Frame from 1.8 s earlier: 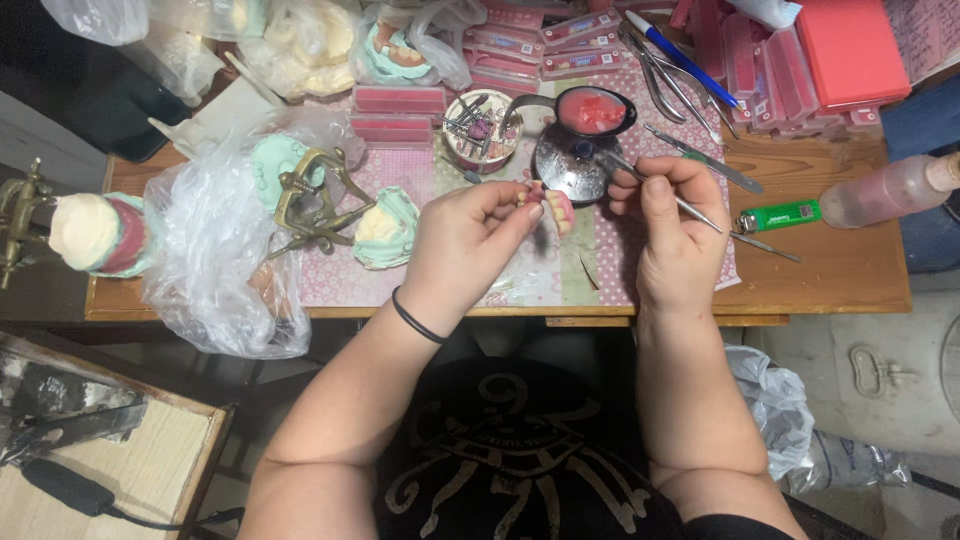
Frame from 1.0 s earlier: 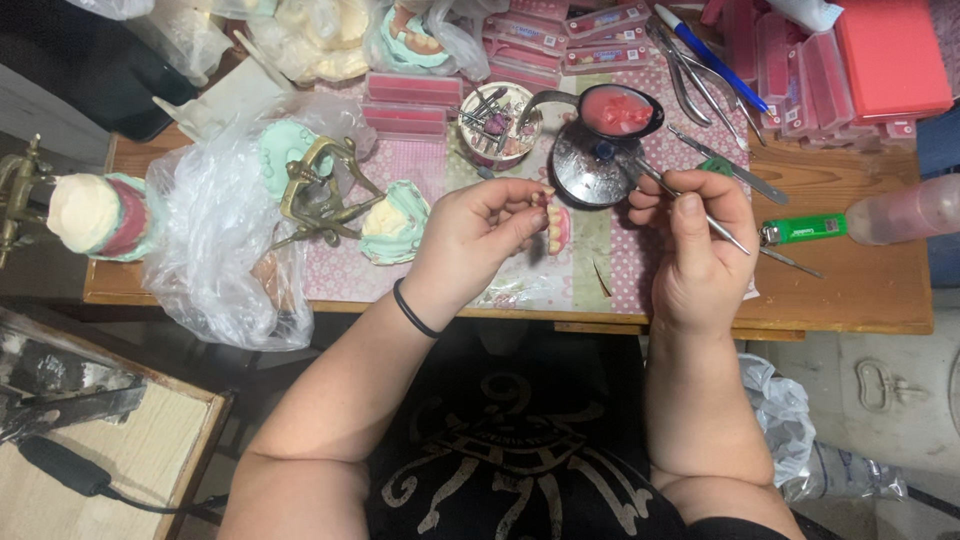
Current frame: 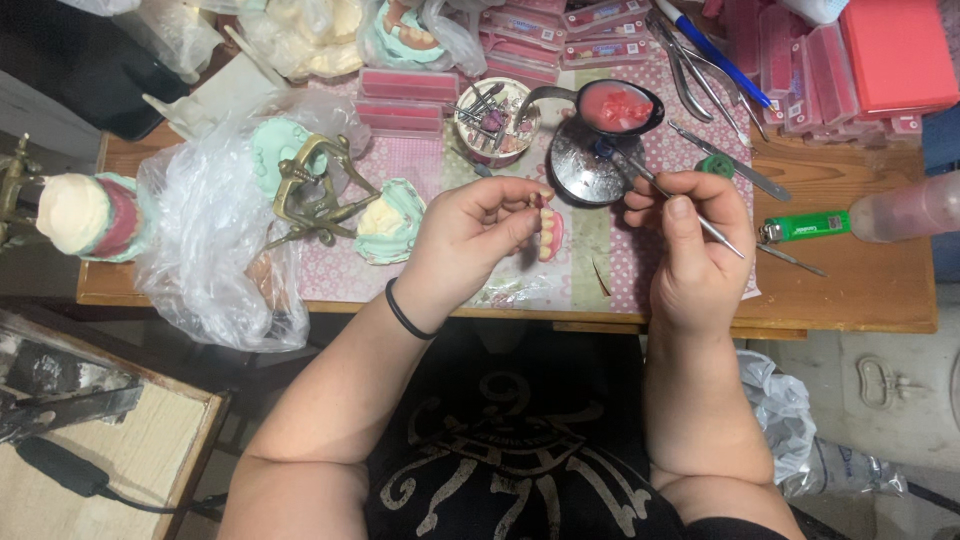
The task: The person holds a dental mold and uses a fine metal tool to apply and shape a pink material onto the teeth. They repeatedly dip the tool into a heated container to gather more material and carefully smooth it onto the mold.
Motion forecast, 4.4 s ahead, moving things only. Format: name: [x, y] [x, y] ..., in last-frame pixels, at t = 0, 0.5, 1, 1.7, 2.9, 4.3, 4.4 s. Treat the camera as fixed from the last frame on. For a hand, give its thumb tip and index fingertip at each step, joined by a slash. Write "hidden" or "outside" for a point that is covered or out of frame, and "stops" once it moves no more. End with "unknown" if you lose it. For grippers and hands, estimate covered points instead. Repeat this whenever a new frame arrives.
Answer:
pink wax denture with teeth: [547, 226] [538, 230] [538, 230] [534, 241] [532, 225] stops
metal wax spatula: [684, 207] [626, 299] [623, 290] [620, 296] [594, 300] [605, 290] [606, 281]
right hand: [676, 197]/[665, 182] [626, 328]/[608, 301] [619, 316]/[600, 287] [623, 326]/[600, 290] [590, 328]/[577, 310] [595, 316]/[585, 285] [597, 314]/[591, 275]

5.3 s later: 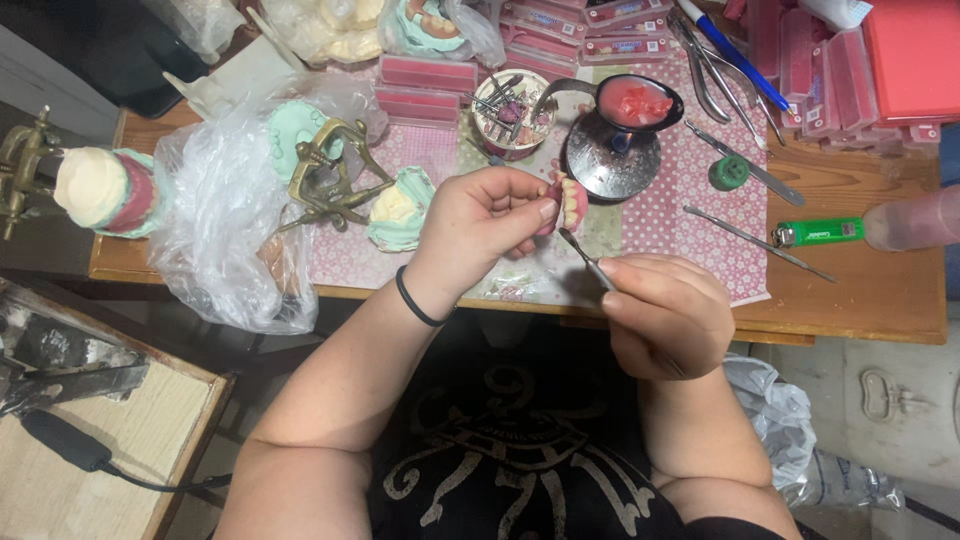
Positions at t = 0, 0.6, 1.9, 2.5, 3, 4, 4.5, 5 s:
pink wax denture with teeth: [569, 201] [569, 199] [561, 209] [562, 227] [566, 236] [573, 233] [582, 233] [572, 246]
metal wax spatula: [614, 289] [617, 279] [643, 273] [688, 268] [701, 268] [731, 173] [760, 191] [674, 239]
left hand: [553, 209]/[551, 198] [552, 211]/[553, 204] [552, 218]/[557, 213] [557, 232]/[561, 231] [563, 236]/[563, 242] [561, 234]/[562, 231] [561, 227]/[563, 204] [569, 228]/[590, 210]
right hand: [605, 300]/[597, 305] [602, 292]/[596, 295] [627, 289]/[625, 262] [678, 275]/[662, 269] [686, 271]/[667, 267] [712, 166]/[703, 158] [745, 178]/[732, 160] [626, 273]/[656, 262]

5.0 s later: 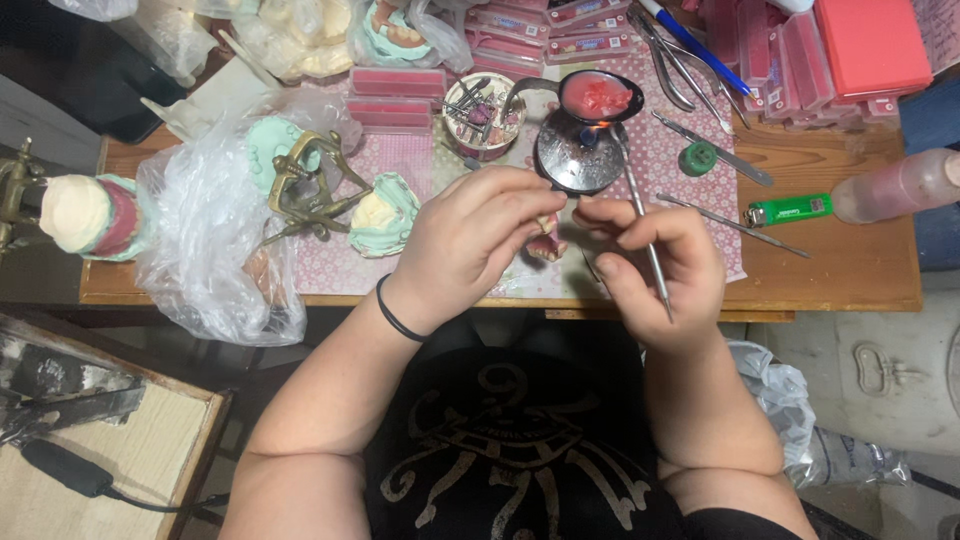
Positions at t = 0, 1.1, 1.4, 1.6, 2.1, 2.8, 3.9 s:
pink wax denture with teeth: [545, 235] [515, 242] [541, 232] [553, 232] [552, 209] [543, 212] [523, 199]
metal wax spatula: [643, 222] [682, 179] [678, 180] [679, 181] [677, 208] [645, 259] [632, 262]
left hand: [541, 219]/[559, 200] [497, 268]/[493, 248] [521, 259]/[525, 243] [522, 249]/[538, 237] [511, 224]/[535, 222] [515, 226]/[537, 219] [493, 220]/[520, 222]
right hand: [600, 259]/[628, 246] [662, 157]/[644, 148] [659, 164]/[646, 154] [661, 165]/[649, 152] [679, 200]/[657, 188] [634, 268]/[622, 250] [620, 285]/[612, 243]

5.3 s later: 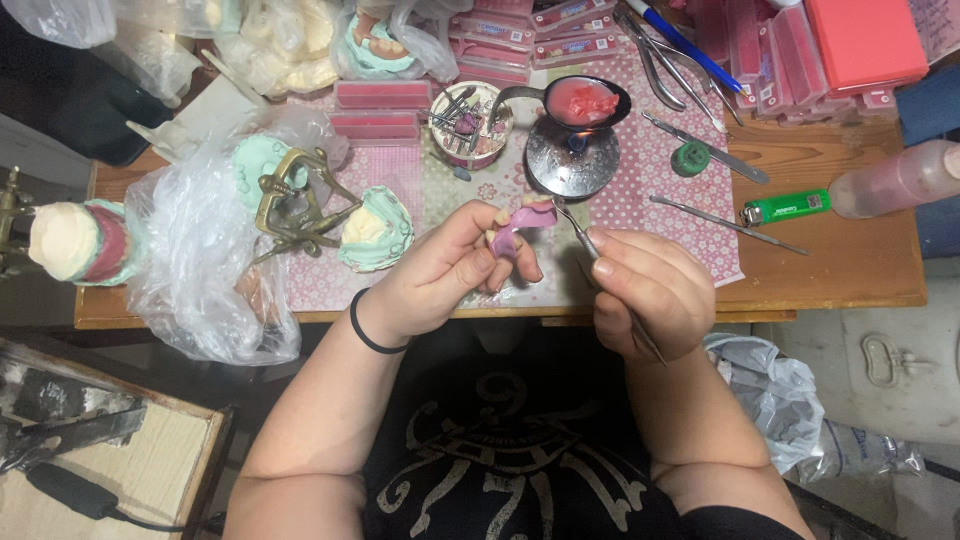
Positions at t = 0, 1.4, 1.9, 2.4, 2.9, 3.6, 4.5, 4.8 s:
pink wax denture with teeth: [521, 220] [544, 237] [543, 237] [549, 252] [515, 217] [520, 242] [494, 236] [520, 206]
metal wax spatula: [609, 279] [633, 279] [629, 296] [641, 279] [643, 230] [581, 253] [610, 252] [659, 197]
left hand: [494, 255]/[521, 241] [508, 263]/[527, 253] [508, 264]/[524, 250] [516, 272]/[534, 261] [493, 252]/[515, 240] [499, 242]/[517, 249] [479, 227]/[499, 197] [521, 182]/[529, 147]
right hand: [592, 304]/[589, 265] [621, 293]/[613, 262] [617, 313]/[611, 286] [635, 289]/[621, 260] [646, 222]/[628, 210] [530, 260]/[557, 274] [570, 243]/[564, 223] [639, 171]/[618, 154]

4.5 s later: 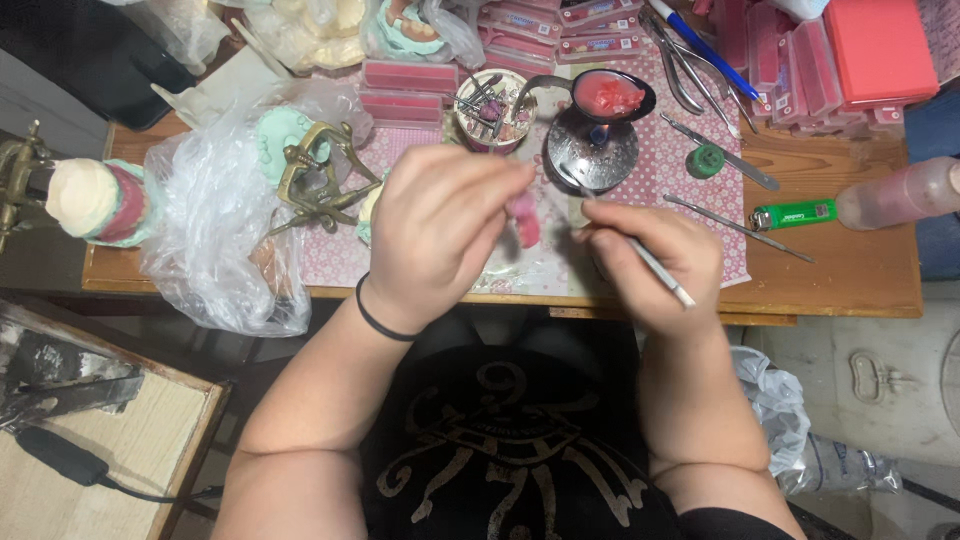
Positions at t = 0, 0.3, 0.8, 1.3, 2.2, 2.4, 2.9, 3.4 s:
pink wax denture with teeth: [523, 213] [548, 188] [538, 193] [540, 206] [534, 213] [535, 212] [535, 217] [535, 220]
metal wax spatula: [630, 240] [680, 189] [674, 185] [647, 252] [631, 247] stops
left hand: [509, 203]/[531, 175] [550, 164]/[561, 129] [541, 170]/[555, 137] [538, 184]/[556, 157] [540, 189]/[557, 165] [540, 190]/[557, 166] [539, 187]/[551, 159] [543, 187]/[555, 157]
right hand: [591, 230]/[586, 209] [663, 162]/[642, 145] [649, 166]/[657, 158] [636, 265]/[632, 249] [617, 256]/[613, 245] [616, 264]/[612, 253] [616, 263]/[614, 250] [610, 266]/[611, 257]

